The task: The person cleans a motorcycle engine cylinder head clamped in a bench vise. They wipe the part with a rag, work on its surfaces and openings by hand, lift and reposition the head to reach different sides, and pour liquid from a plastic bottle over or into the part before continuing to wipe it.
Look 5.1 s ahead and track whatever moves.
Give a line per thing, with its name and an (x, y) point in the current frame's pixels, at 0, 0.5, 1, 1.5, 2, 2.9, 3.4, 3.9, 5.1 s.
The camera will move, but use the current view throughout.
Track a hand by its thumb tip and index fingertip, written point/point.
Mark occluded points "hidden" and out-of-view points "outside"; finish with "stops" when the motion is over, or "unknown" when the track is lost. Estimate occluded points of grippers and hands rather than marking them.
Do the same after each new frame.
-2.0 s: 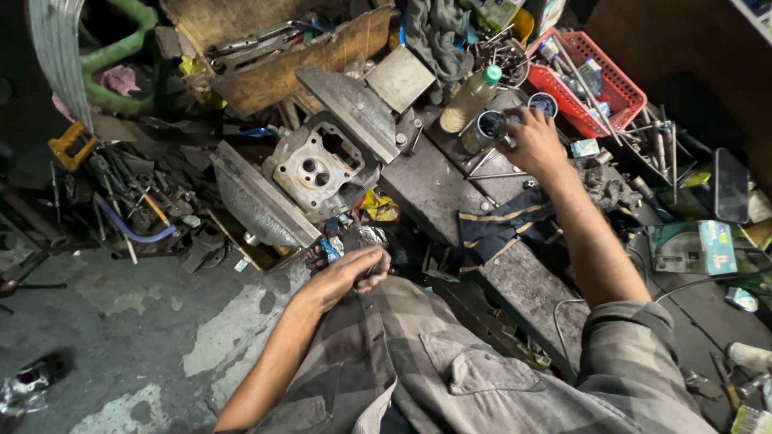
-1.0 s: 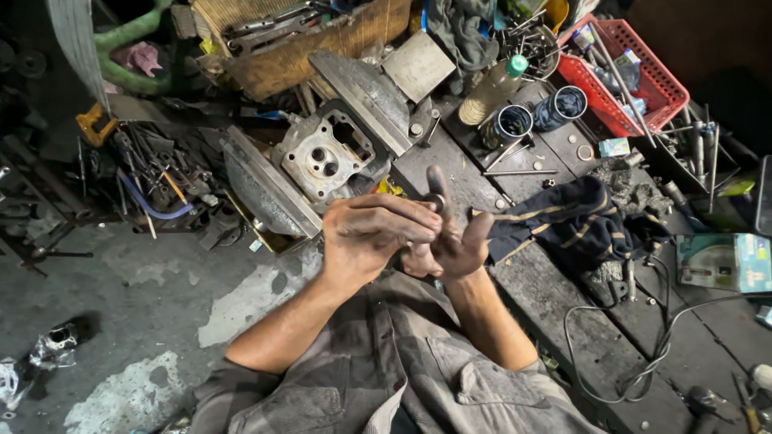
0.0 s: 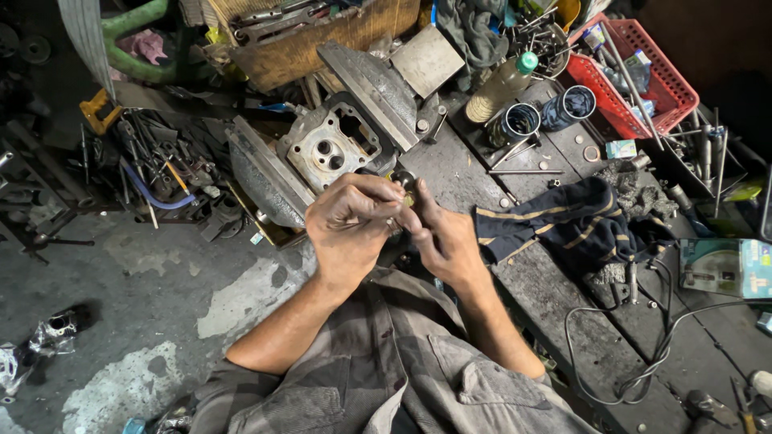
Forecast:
metal engine valve: (402, 193) (421, 211) (404, 205) (432, 216) (418, 206) (402, 221) (413, 216) (379, 185) (316, 160)
left hand: (398, 209)/(383, 215) (414, 228)/(401, 226) (403, 224)/(388, 216) (416, 225)/(405, 223) (411, 222)/(396, 216) (392, 242)/(376, 238) (405, 232)/(392, 228) (391, 216)/(387, 221) (254, 167)/(253, 162)
right hand: (412, 224)/(420, 180) (476, 228)/(443, 169) (437, 250)/(425, 209) (452, 253)/(437, 180) (428, 259)/(437, 208) (533, 146)/(533, 133) (490, 223)/(459, 161) (420, 245)/(413, 219) (333, 167)/(327, 143)

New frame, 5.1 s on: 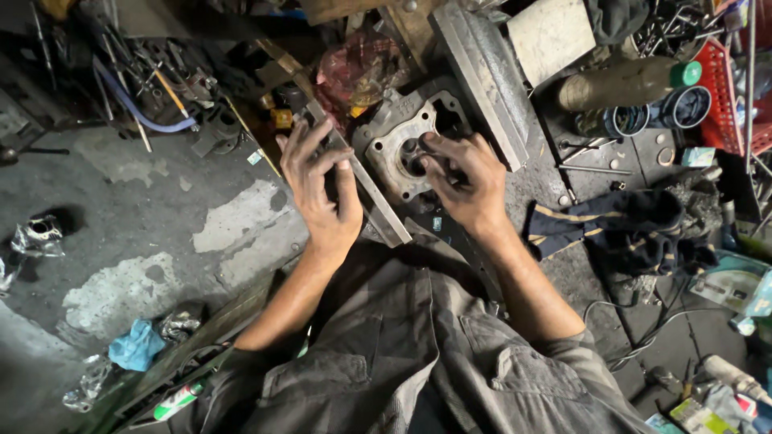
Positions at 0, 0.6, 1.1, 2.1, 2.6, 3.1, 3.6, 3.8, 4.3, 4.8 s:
metal engine valve: (417, 160) (422, 160) (430, 170) (430, 170) (430, 170) hidden hidden hidden hidden hidden
left hand: (345, 159)/(344, 153) (339, 165)/(343, 166) (329, 164)/(334, 168) (478, 233)/(471, 242) (455, 263)/(445, 224) (427, 219)/(438, 151) (414, 203)/(431, 156) (416, 201)/(436, 152) (420, 201)/(432, 145) (387, 164)/(398, 68)
right hand: (427, 163)/(432, 141) (426, 194)/(410, 159) (552, 201)/(555, 178) (532, 265)/(534, 238) (493, 176)/(478, 171) (411, 156)/(404, 155) (405, 163)/(397, 148) (398, 161)/(396, 142) (401, 164)/(395, 142) (399, 178)/(397, 164)

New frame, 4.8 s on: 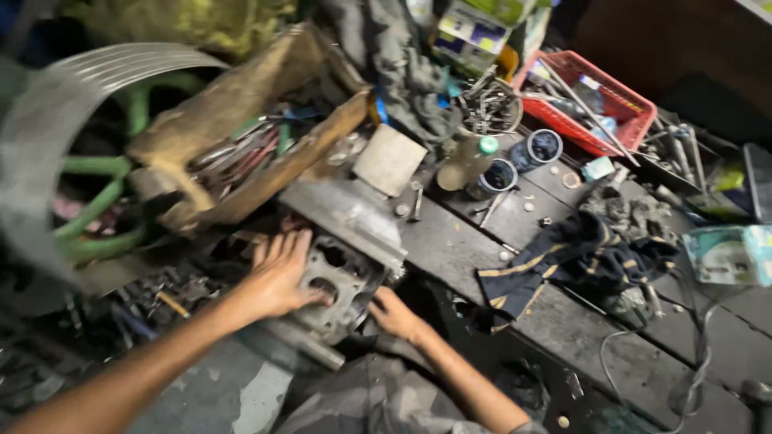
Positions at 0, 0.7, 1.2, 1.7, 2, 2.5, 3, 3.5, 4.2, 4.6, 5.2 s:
left hand: (328, 301)/(306, 227) (258, 354)/(214, 302) (272, 343)/(242, 267) (295, 328)/(264, 257) (293, 335)/(257, 264) (277, 338)/(243, 262) (285, 332)/(246, 248) (301, 321)/(266, 243) (326, 283)/(289, 223) (269, 281)/(258, 259) (404, 422)/(409, 406)
right hand: (361, 302)/(354, 290) (330, 342)/(321, 331) (331, 340)/(316, 325) (341, 329)/(318, 304) (346, 322)/(337, 301) (341, 320)/(329, 313) (340, 325)/(326, 315) (339, 319)/(318, 310) (373, 312)/(363, 293) (384, 321)/(377, 302) (450, 160)/(496, 120)

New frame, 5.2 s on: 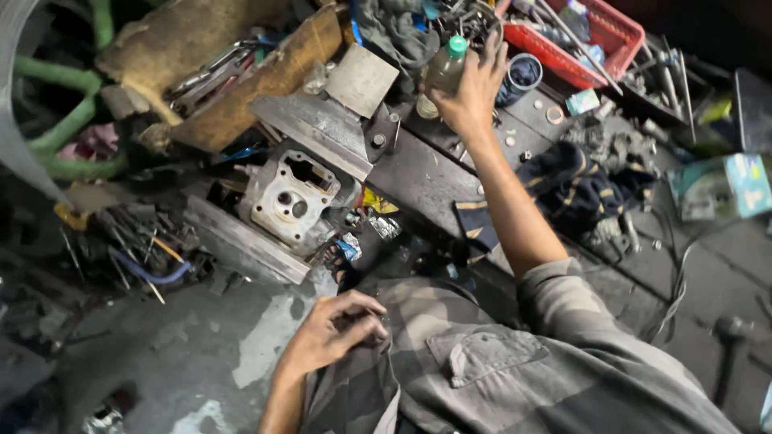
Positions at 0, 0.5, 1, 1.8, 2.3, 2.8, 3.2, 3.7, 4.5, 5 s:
plastic bottle with green cap: (442, 78) (497, 63) (403, 234) (405, 228) (435, 191) (455, 71) (446, 82) (446, 82) (416, 143) (443, 131)
left hand: (369, 322)/(376, 312) (362, 253)/(335, 242) (362, 228)/(363, 219) (362, 229)/(355, 223) (364, 230)/(357, 223) (350, 223)/(343, 215) (354, 221)/(347, 213) (360, 234)/(355, 227) (354, 229)/(348, 221) (352, 230)/(344, 218)
right hand: (427, 86)/(471, 38) (512, 97)/(478, 65) (369, 242)/(381, 215) (363, 234)/(380, 199) (430, 191)/(428, 167) (448, 58)/outside (456, 77)/(517, 35) (325, 259)/(308, 207) (409, 189)/(411, 171) (426, 160)/(460, 116)

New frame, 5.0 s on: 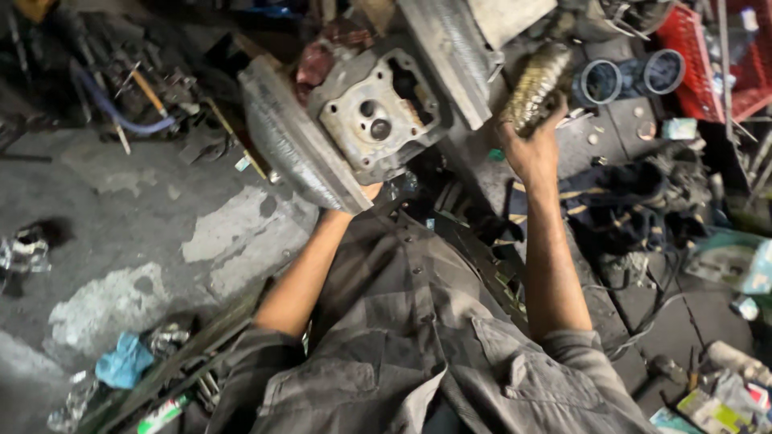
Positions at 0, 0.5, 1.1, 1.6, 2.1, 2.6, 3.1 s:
plastic bottle with green cap: (534, 94) (577, 53) (586, 47) stops
thin dark rod tool: hidden hidden (374, 149) (384, 159) (381, 170) (312, 227) (325, 193)
left hand: (387, 161)/(384, 145) (393, 151)/(388, 128) (398, 143)/(389, 127) (400, 162)/(394, 155) (387, 155)/(394, 156) (336, 224)/(307, 195) (343, 189)/(339, 177)
right hand: (503, 119)/(565, 86) (616, 58)/(643, 25) (604, 66)/(663, 8) (510, 169)/(513, 159) (405, 207)/(397, 194) (392, 195)/(388, 184) (382, 143)/(377, 147)

